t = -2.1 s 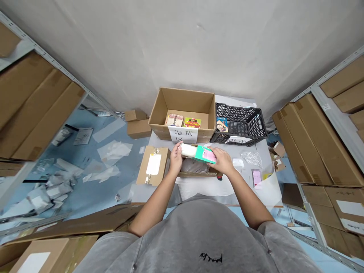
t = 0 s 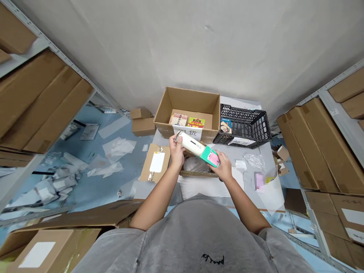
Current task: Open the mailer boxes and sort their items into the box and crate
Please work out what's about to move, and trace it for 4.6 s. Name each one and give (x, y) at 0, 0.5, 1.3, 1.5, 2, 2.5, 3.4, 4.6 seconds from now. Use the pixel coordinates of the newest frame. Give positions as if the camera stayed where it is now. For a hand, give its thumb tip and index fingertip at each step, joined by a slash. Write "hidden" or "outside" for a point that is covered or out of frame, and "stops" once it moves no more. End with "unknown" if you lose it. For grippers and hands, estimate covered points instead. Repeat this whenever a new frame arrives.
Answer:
green and pink product box: (211, 157) (209, 158) (210, 150) (210, 148) (208, 158) (210, 162) stops
left hand: (180, 136)/(179, 136) (187, 137)/(181, 133) (197, 146)/(195, 138) (206, 151)/(199, 139) (205, 151)/(199, 139) (207, 146)/(206, 139) (208, 141)/(206, 140) (208, 148)/(212, 146)
right hand: (209, 163)/(212, 150) (209, 163)/(212, 151) (208, 157)/(214, 146) (206, 154)/(216, 145) (210, 147)/(209, 136) (211, 153)/(217, 136) (210, 154)/(212, 140) (210, 154)/(212, 144)

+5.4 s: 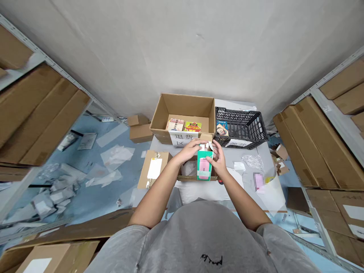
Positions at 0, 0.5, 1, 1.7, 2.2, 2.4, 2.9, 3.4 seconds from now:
green and pink product box: (205, 165) (205, 165) (206, 165) (206, 168) (206, 164) (204, 159) (207, 157) (209, 159)
left hand: (201, 148)/(209, 143) (201, 139)/(201, 131) (205, 146)/(211, 145) (205, 151)/(211, 149) (205, 157)/(206, 143) (204, 156)/(199, 137) (205, 161)/(200, 144) (206, 159)/(206, 148)
right hand: (206, 157)/(211, 141) (207, 156)/(208, 147) (207, 156)/(211, 141) (207, 157)/(210, 148) (208, 155)/(208, 148) (209, 156)/(209, 150) (213, 154)/(214, 144) (216, 149)/(219, 140)

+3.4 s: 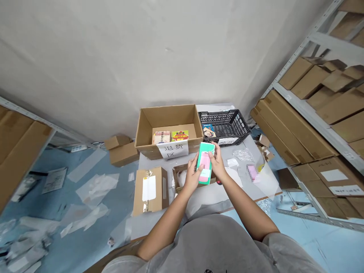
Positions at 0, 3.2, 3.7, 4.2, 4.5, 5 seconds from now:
green and pink product box: (205, 162) (209, 129) stops
open cardboard mailer box: (182, 177) (194, 181) (197, 181) (246, 170) (299, 123) hidden
left hand: (202, 163)/(199, 152) (176, 190)/(163, 186) (176, 186)/(178, 183) (230, 154)/(229, 152) (256, 145)/(251, 133) (167, 192)/(141, 192)
right hand: (209, 151)/(210, 142) (207, 182)/(208, 176) (215, 181)/(212, 179) (268, 172)/(263, 174) (280, 162)/(288, 157) (186, 175)/(181, 168)

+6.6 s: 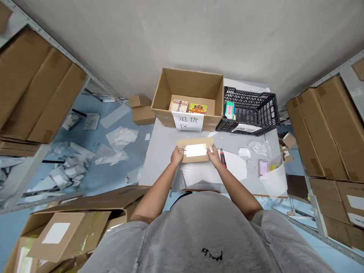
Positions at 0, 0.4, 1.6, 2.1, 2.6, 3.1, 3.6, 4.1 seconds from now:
left hand: (183, 146)/(182, 146) (173, 146)/(178, 149) (181, 145)/(181, 150) (180, 145)/(182, 151) (177, 143)/(183, 147) (181, 143)/(180, 147) stops

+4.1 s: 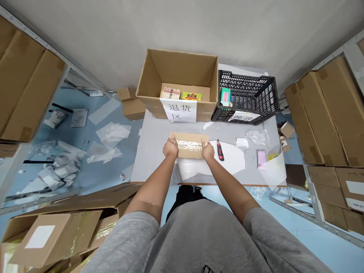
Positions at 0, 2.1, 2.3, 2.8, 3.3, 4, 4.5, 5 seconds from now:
left hand: (173, 136)/(174, 141) (184, 138)/(172, 132) (180, 134)/(182, 138) (178, 136)/(182, 137) (182, 145)/(182, 144) (182, 144)/(183, 144) (183, 144)/(183, 142) (184, 149)/(183, 142)
right hand: (201, 139)/(203, 143) (196, 137)/(198, 133) (196, 136)/(198, 134) (197, 138)/(199, 133) (198, 144)/(200, 141) (197, 145)/(199, 142) (196, 145)/(200, 142) (196, 150)/(199, 143)

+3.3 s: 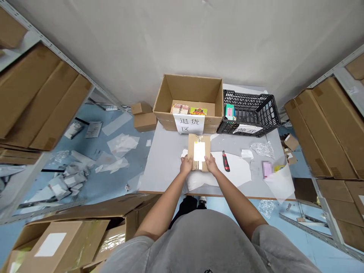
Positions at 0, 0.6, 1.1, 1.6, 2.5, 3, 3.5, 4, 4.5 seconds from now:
taped mailer box with white labels: (199, 152) (199, 152) (198, 153) (199, 155) (197, 155) (197, 157) (197, 151) (196, 155) (191, 151)
left hand: (190, 155)/(190, 154) (190, 154)/(191, 154) (192, 154)/(191, 152) (193, 159)/(191, 152) (189, 146)/(192, 147) (188, 150)/(190, 147) (188, 153)/(187, 148) (184, 155)/(189, 146) (182, 154)/(173, 153)
right hand: (205, 154)/(207, 151) (204, 155)/(206, 152) (204, 155)/(207, 152) (204, 159)/(206, 153) (204, 153)/(206, 147) (203, 155)/(205, 150) (202, 152)/(205, 146) (199, 164)/(201, 164) (201, 149)/(206, 141)

